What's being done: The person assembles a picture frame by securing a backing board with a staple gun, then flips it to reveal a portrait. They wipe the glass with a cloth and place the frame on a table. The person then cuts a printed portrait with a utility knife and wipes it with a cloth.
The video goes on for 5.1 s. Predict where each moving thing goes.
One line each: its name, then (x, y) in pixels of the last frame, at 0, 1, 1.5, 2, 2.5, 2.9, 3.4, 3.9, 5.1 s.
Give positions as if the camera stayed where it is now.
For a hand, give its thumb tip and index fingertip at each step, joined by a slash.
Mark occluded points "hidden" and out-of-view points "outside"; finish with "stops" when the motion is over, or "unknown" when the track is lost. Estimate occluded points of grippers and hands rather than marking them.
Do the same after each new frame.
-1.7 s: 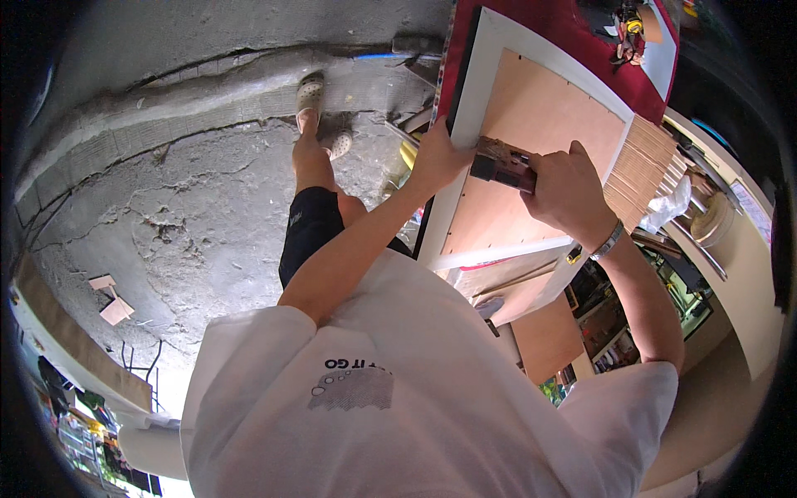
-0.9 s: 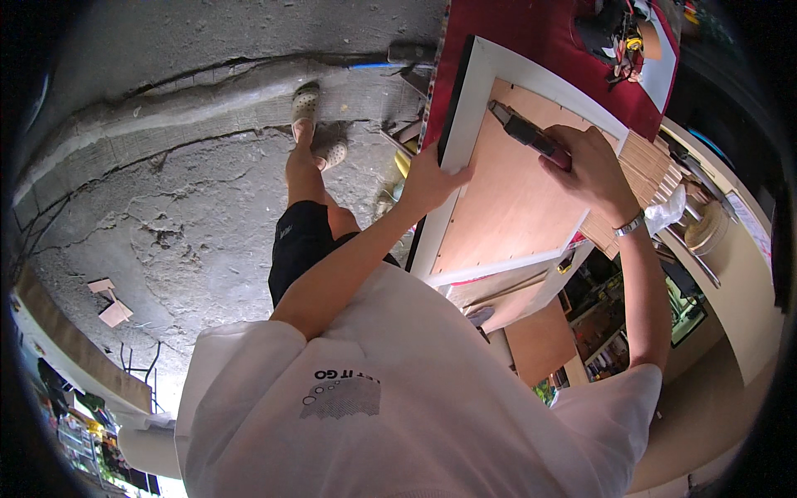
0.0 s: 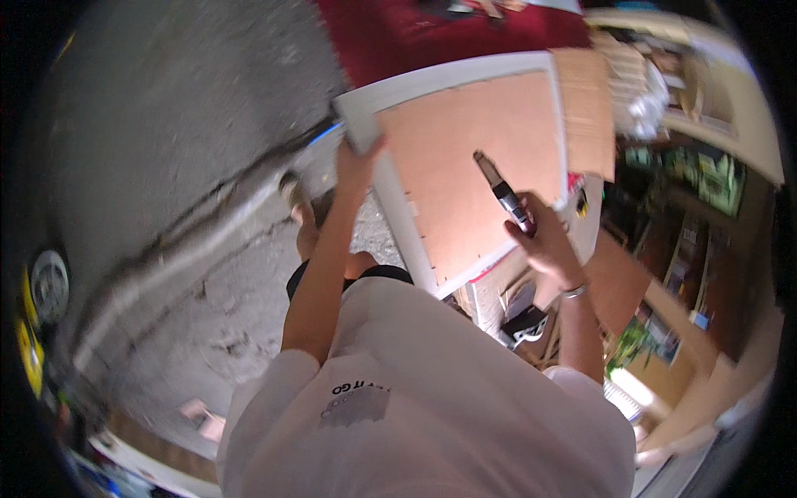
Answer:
large dark wooden picture frame with portrait: (467, 168) (466, 157) (486, 161) (558, 135) (531, 193) (495, 177) (514, 168) (458, 152) (469, 172)
dark red staple gun: (504, 193) (622, 299) (622, 299) (622, 299) (622, 299) (622, 299) (622, 299) (542, 284) (467, 273)
left hand: (384, 138)/(364, 129) (342, 195)/(335, 189) (352, 193)/(335, 187) outside (592, 167)/(595, 137) (545, 144)/(549, 115) (515, 167)/(525, 149) (410, 258)/(384, 239) (443, 260)/(425, 242)
right hand: (506, 223)/(512, 203) (550, 211)/(558, 212) (545, 129)/(552, 135) (543, 238)/(541, 230) (374, 262)/(346, 251) (372, 218)/(346, 214) (462, 271)/(458, 264) (514, 288)/(524, 284) (490, 277)/(485, 264)

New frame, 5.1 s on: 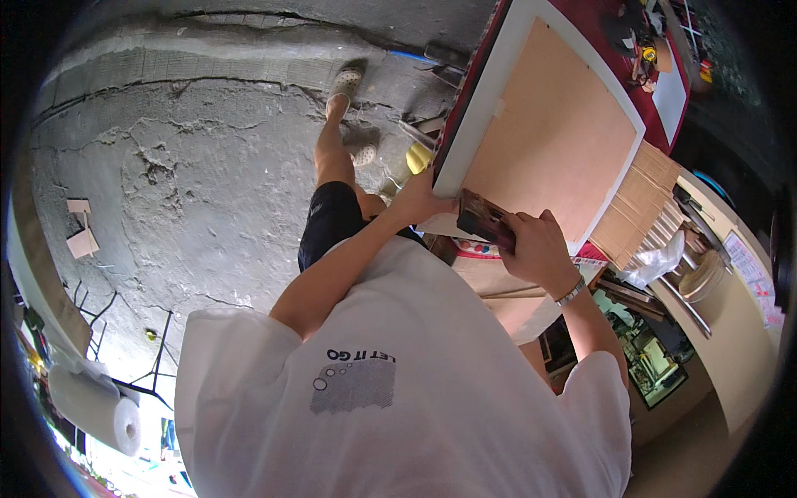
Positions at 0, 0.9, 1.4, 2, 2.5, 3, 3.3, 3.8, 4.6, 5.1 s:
large dark wooden picture frame with portrait: (548, 143) (548, 134) (548, 133) (542, 131) (540, 131) (541, 128) (539, 127) (543, 126) (548, 120) (563, 123)
dark red staple gun: (488, 222) (518, 213) (518, 167) (510, 157) (555, 123) (545, 105) (540, 103) (562, 110) (563, 56) (589, 104)
left hand: (454, 205)/(447, 177) (460, 198)/(450, 175) (469, 187)/(450, 160) (487, 154)/(461, 127) (489, 148)/(470, 125) (510, 106)/(483, 74) (513, 105)/(484, 76) (513, 103)/(491, 77) (530, 62)/(506, 39) (520, 54)/(502, 38)
right hand: (505, 246)/(508, 229) (528, 239)/(535, 220) (533, 189)/(541, 181) (531, 178)/(544, 179) (565, 152)/(573, 146) (564, 126)/(573, 123) (565, 118)/(574, 116) (589, 132)/(593, 124) (589, 71)/(592, 69) (600, 134)/(609, 116)

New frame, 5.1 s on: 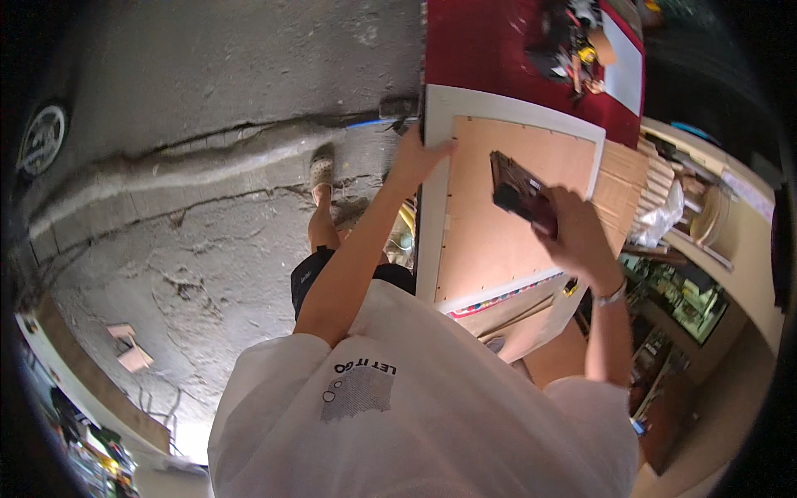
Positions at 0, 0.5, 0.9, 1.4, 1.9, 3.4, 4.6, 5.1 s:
large dark wooden picture frame with portrait: (511, 199) (506, 198) (496, 182) (508, 201) (512, 203) (530, 213) (468, 177) (475, 181)
dark red staple gun: (523, 195) (496, 323) (494, 329) stops
left hand: (455, 147)/(436, 126) (430, 128)/(409, 113) (421, 90)/(392, 72) (444, 102)/(430, 81) (452, 101)/(434, 80) (553, 107)/(531, 100) (417, 67)/(394, 59) (434, 87)/(409, 75)
right hand: (537, 223)/(544, 200) (478, 315)/(487, 330) (468, 311)/(479, 321) (430, 287)/(428, 292) (428, 295)/(430, 298) (496, 313)/(479, 311) (459, 336)/(445, 344) (450, 344)/(437, 352)

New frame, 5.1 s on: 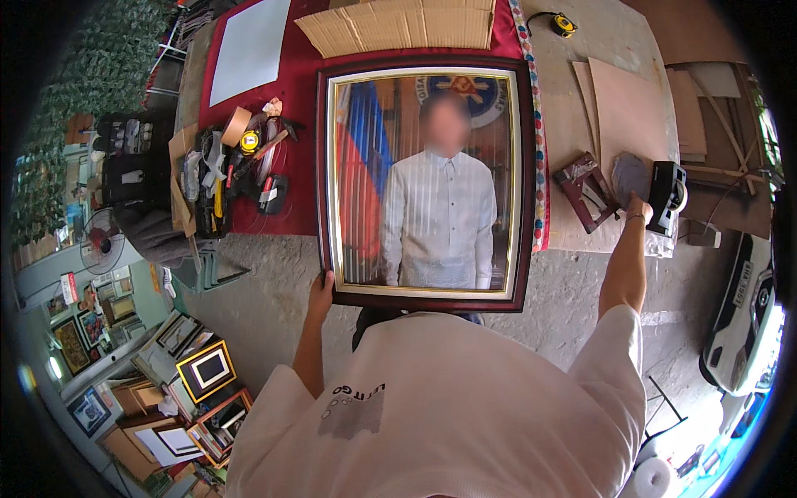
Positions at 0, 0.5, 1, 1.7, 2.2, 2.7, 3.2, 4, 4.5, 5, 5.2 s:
grey wiping cloth: (630, 178) (574, 168) (433, 215) (381, 253) (365, 272) (348, 233) (419, 93) (345, 104) (361, 164) (327, 311) (419, 320)
left hand: (331, 269)/(332, 268) (332, 274)/(334, 275) (334, 276)/(340, 277) (340, 271)/(354, 274) (336, 269)/(350, 271) (335, 272)/(342, 271) (335, 276)/(341, 277) (337, 273)/(345, 273) (320, 312)/(327, 322) (318, 332)/(321, 326) (313, 317)/(315, 310)
right hand: (633, 190)/(640, 207) (600, 180)/(601, 179) (451, 215)/(473, 182) (423, 253)/(424, 231) (395, 281)/(400, 259) (381, 238)/(379, 213) (459, 119)/(464, 98) (353, 116)/(352, 93) (404, 165)/(403, 143) (373, 306)/(357, 285) (461, 305)/(464, 287)

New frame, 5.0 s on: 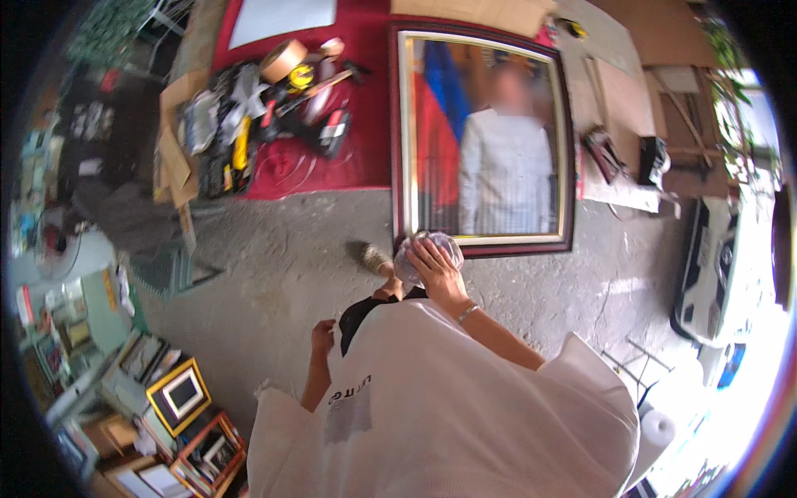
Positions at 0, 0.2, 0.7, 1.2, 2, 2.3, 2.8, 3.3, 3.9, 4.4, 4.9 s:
grey wiping cloth: (427, 256) (521, 250) (554, 153) (418, 52) (538, 252) (557, 179) (436, 54) (457, 249) (472, 206) (608, 91) (608, 91)
left hand: (331, 324)/(333, 317) (330, 303)/(331, 295) (342, 295)/(344, 287) (378, 308)/(381, 319) (334, 262)/(336, 269) (337, 270)/(339, 276) (367, 293)/(370, 295) (344, 243)/(350, 246) (344, 224)/(353, 227) (381, 176)/(386, 184) (361, 172)/(355, 171)
right hand: (430, 269)/(417, 244) (515, 258)/(519, 237) (550, 146)/(559, 130) (413, 48)/(417, 27) (528, 258)/(534, 238) (555, 175)/(567, 160) (428, 51)/(429, 32) (440, 265)/(428, 247) (477, 211)/(469, 203) (560, 206)/(551, 218) (545, 198)/(548, 184)

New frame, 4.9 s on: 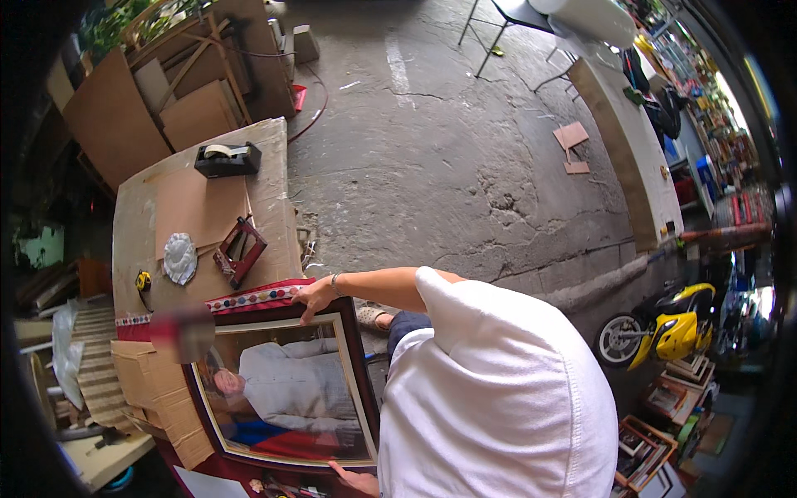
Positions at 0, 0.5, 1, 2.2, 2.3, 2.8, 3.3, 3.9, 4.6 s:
large dark wooden picture frame with portrait: (284, 392) (284, 384) (471, 203) (640, 142) (641, 140) (636, 133) (638, 135) (638, 132) hidden
left hand: (334, 461)/(336, 454) (320, 465)/(316, 457) (355, 305)/(339, 297) (612, 108)/(603, 110) (613, 106)/(604, 108) (612, 103)/(603, 103) (619, 110)/(610, 108) (533, 118)/(530, 124) (520, 169)/(516, 168)
right hand: (304, 328)/(291, 303) (385, 347)/(364, 314) (556, 263)/(550, 242) (637, 192)/(635, 197) (637, 188)/(635, 194) (635, 183)/(632, 190) (635, 190)/(632, 202) (623, 134)/(625, 140) (506, 9)/(496, 9)

